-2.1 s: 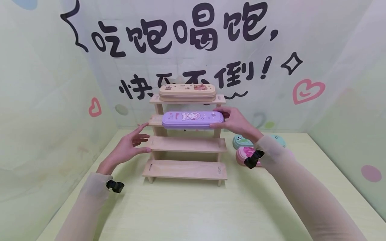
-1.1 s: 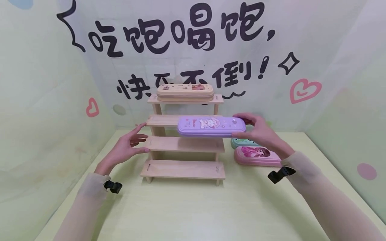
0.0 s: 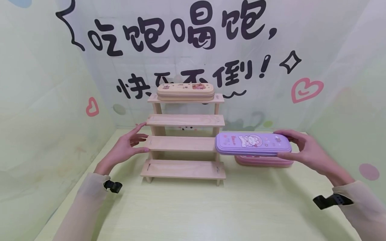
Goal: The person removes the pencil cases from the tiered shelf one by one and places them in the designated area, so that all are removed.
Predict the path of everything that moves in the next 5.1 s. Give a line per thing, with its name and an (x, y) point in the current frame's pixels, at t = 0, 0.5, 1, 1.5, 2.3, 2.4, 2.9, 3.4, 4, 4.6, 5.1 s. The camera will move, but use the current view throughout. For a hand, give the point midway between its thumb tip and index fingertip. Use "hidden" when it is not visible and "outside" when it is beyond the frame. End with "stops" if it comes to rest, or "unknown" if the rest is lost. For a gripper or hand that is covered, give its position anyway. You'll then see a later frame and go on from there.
purple pencil case: (253, 143) (272, 153) (276, 166) (275, 174) (274, 175) stops
right hand: (277, 145) (299, 155) (301, 168) (299, 174) (298, 177) (298, 176) (297, 175) (297, 175) (297, 175) (297, 163) (275, 147)

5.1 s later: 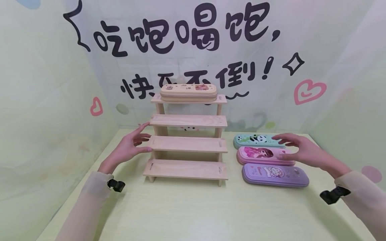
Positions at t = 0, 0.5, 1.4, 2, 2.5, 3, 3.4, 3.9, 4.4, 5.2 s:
cream pencil case: (189, 92) (189, 92) (189, 92) (189, 92) (189, 92) (190, 93) (191, 93) (193, 95) (200, 99) (220, 111)
right hand: (277, 149) (256, 136) (227, 101) (213, 88) (208, 88) (209, 90) (210, 90) (212, 94) (220, 97) (241, 109)

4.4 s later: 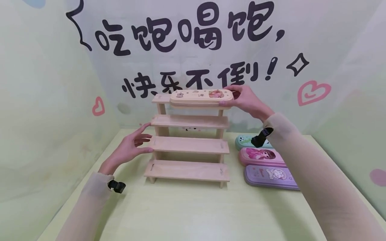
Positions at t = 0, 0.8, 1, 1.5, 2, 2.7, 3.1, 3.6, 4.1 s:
cream pencil case: (201, 98) (221, 110) (227, 116) (241, 129) (254, 143) (275, 166) (285, 184) (287, 197) (285, 199)
right hand: (222, 96) (243, 109) (250, 116) (266, 132) (280, 145) (303, 170) (314, 187) (317, 200) (314, 202)

